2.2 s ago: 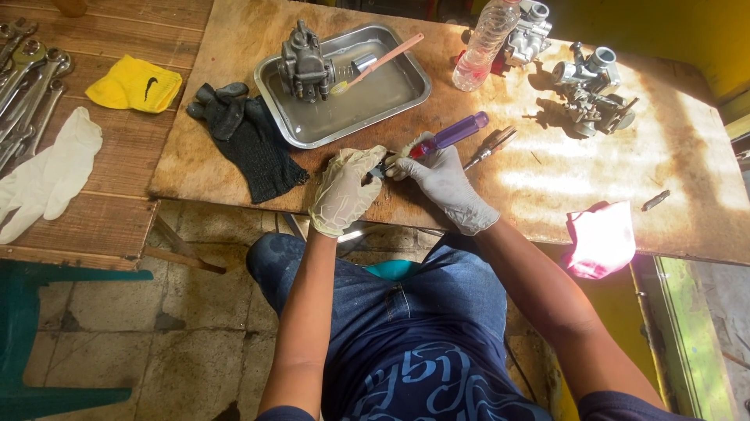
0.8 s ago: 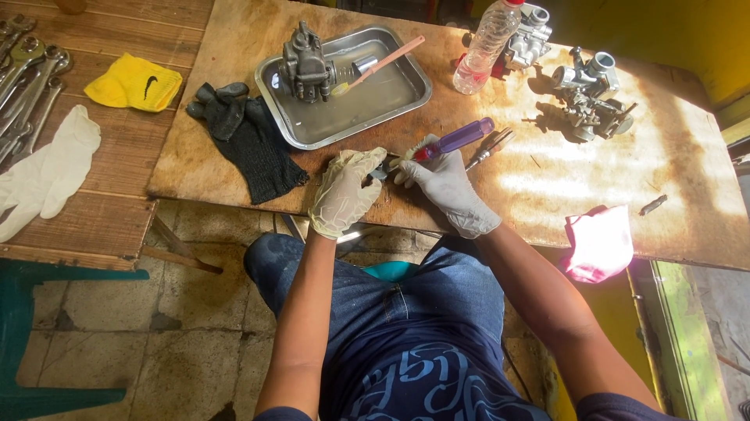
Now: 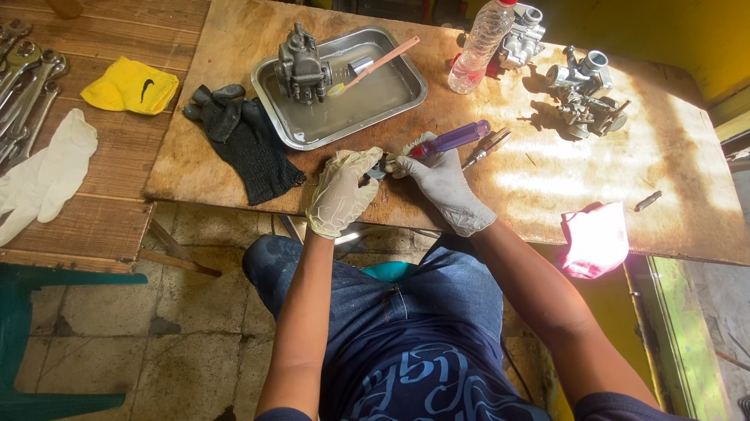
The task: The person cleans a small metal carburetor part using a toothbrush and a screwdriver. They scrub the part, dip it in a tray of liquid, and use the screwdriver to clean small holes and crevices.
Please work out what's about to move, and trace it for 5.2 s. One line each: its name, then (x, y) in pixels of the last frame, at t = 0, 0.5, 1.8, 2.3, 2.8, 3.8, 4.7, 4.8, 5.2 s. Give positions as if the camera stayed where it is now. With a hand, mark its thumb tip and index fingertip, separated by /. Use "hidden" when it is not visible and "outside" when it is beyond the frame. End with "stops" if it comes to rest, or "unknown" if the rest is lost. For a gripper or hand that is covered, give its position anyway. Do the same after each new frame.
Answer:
purple-handled screwdriver: (436, 145) (437, 162) (434, 163) (437, 177) (438, 175) (426, 179) (464, 150) (467, 146) (473, 149)
thin metal needle: hidden (396, 155) (396, 155) (396, 155) (396, 155) (402, 137) (418, 171) (419, 171) (409, 165)
right hand: (387, 161)/(398, 154) (399, 171)/(407, 165) (391, 165)/(394, 165) (426, 173)/(419, 162) (461, 151)/(451, 152) (417, 153)/(421, 144) (439, 177)/(441, 166) (445, 178)/(448, 172) (420, 169)/(421, 166)

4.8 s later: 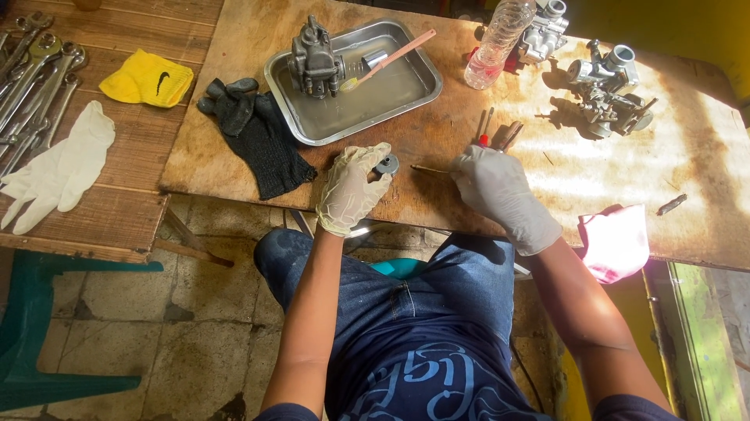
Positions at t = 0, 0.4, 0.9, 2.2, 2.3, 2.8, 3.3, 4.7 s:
thin metal needle: (431, 170) (420, 163) (405, 154) hidden hidden hidden hidden hidden
right hand: (458, 176)/(461, 170) (432, 166)/(434, 164) (404, 164)/(402, 168) (405, 170)/(401, 162) (405, 169)/(401, 160) (407, 170)/(402, 162) (404, 171)/(399, 163) (411, 162)/(408, 155)

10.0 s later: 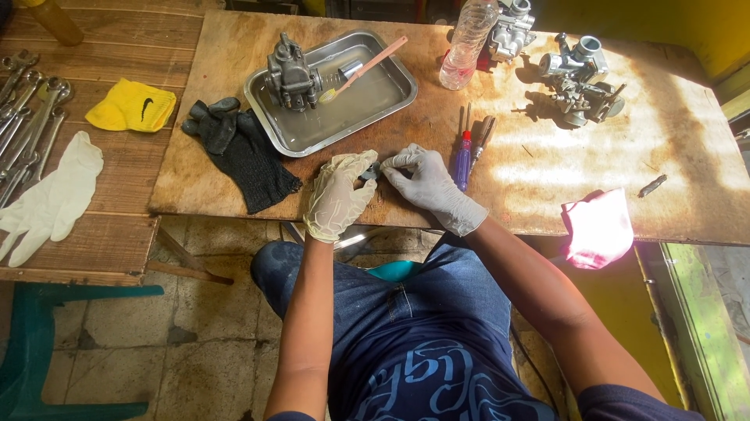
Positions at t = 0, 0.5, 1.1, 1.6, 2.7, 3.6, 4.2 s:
left hand: (376, 182)/(377, 156) (378, 182)/(376, 157) (390, 188)/(373, 159) (390, 190)/(373, 162) (385, 191)/(375, 164) (387, 190)/(374, 163) (388, 182)/(366, 159)

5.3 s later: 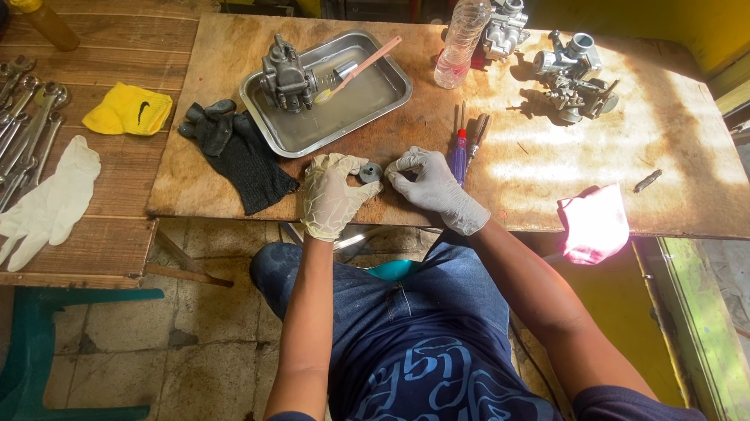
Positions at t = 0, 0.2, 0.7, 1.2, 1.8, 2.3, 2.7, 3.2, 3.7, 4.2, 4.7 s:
thin metal needle: hidden hidden hidden hidden hidden hidden hidden hidden hidden (384, 169) (405, 161)
right hand: (391, 179)/(385, 172) (392, 174)/(387, 168) (392, 175)/(386, 170) (392, 175)/(386, 169) (392, 176)/(386, 170) (390, 178)/(384, 172) (391, 177)/(384, 171) (387, 178)/(382, 172) (390, 176)/(385, 170) (387, 186)/(387, 188) (395, 168)/(395, 166)

